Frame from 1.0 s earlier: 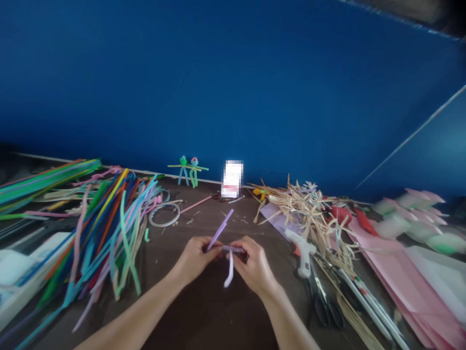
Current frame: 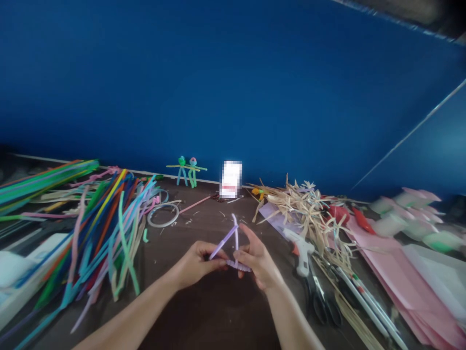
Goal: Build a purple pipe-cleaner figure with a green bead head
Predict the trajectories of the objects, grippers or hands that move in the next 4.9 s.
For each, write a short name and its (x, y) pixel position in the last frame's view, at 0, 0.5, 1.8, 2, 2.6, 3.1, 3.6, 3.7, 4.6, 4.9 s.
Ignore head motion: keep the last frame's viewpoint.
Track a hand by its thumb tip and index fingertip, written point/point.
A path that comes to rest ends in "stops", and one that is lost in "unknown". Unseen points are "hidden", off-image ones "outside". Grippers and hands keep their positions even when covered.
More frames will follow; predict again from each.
purple pipe-cleaner figure with green bead head: (223, 256) (221, 249) (219, 246) (218, 246) (217, 246) (219, 248) (220, 248) (220, 248) (223, 255) (223, 256)
left hand: (228, 263)/(230, 263) (226, 255)/(227, 256) (225, 250)/(226, 247) (224, 249)/(227, 245) (225, 251)/(226, 252) (225, 254)/(229, 254) (224, 253)/(227, 253) (225, 253)/(227, 252) (228, 265)/(231, 264) (227, 264)/(230, 263)
right hand: (233, 253)/(240, 226) (234, 251)/(230, 254) (229, 257)/(234, 227) (228, 259)/(238, 222) (227, 262)/(219, 244) (235, 259)/(224, 241) (232, 253)/(229, 242) (233, 252)/(229, 244) (234, 256)/(233, 239) (233, 254)/(237, 229)

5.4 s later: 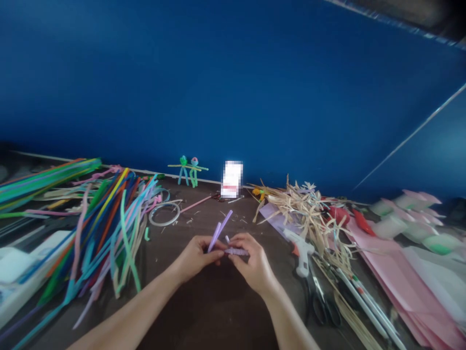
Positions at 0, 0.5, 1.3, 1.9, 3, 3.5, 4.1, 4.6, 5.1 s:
right hand: (233, 254)/(229, 248) (235, 247)/(233, 251) (236, 256)/(225, 249) (233, 249)/(233, 254) (234, 253)/(227, 251) (233, 258)/(232, 261) (233, 263)/(229, 253) (230, 259)/(229, 254) (230, 254)/(226, 248)

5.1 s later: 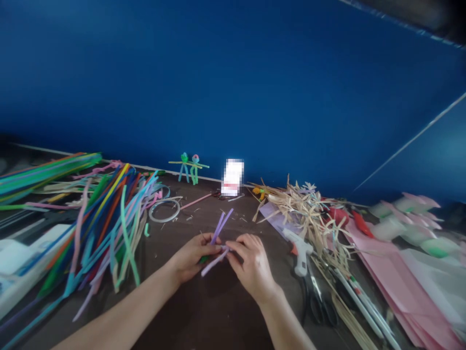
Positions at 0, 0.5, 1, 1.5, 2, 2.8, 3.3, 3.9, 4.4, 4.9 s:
right hand: (230, 252)/(225, 245) (234, 245)/(232, 256) (234, 248)/(230, 250) (232, 253)/(228, 251) (236, 248)/(230, 248) (233, 252)/(225, 247) stops

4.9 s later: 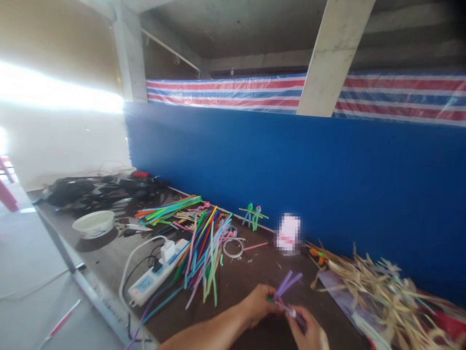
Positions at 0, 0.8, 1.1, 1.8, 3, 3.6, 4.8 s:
purple pipe-cleaner figure with green bead head: (280, 299) (286, 312) (289, 319) (287, 300) (283, 298) (282, 303) (286, 312)
left hand: (286, 310)/(280, 306) (292, 322)/(290, 323) (294, 324)/(294, 329) (293, 307)/(289, 311) (288, 302)/(283, 306) (291, 312)/(285, 317) (291, 324)/(289, 326)

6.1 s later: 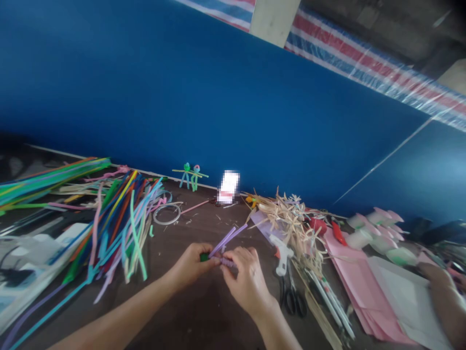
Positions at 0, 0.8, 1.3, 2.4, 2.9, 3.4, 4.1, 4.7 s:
right hand: (226, 264)/(222, 260) (228, 262)/(222, 258) (224, 266)/(224, 261) (225, 259)/(224, 263) (225, 264)/(220, 262) (226, 265)/(222, 259) (222, 266)/(223, 262) (224, 265)/(227, 270)

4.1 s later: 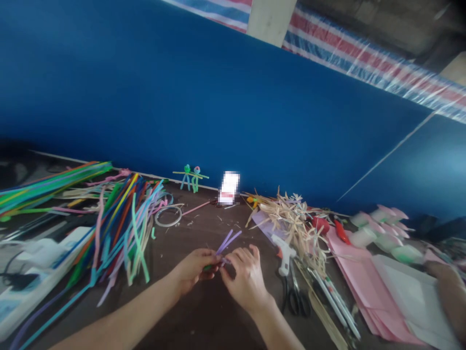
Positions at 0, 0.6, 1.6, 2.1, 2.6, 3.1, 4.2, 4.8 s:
purple pipe-cleaner figure with green bead head: (220, 257) (222, 260) (224, 262) (220, 256) (222, 262) (222, 251) (216, 245) (212, 241)
left hand: (224, 258)/(221, 262) (224, 265)/(223, 267) (225, 266)/(222, 266) (221, 260)/(219, 260) (222, 268)/(220, 266) (218, 247)/(220, 251) (218, 252)/(218, 250) (213, 244)/(213, 244)

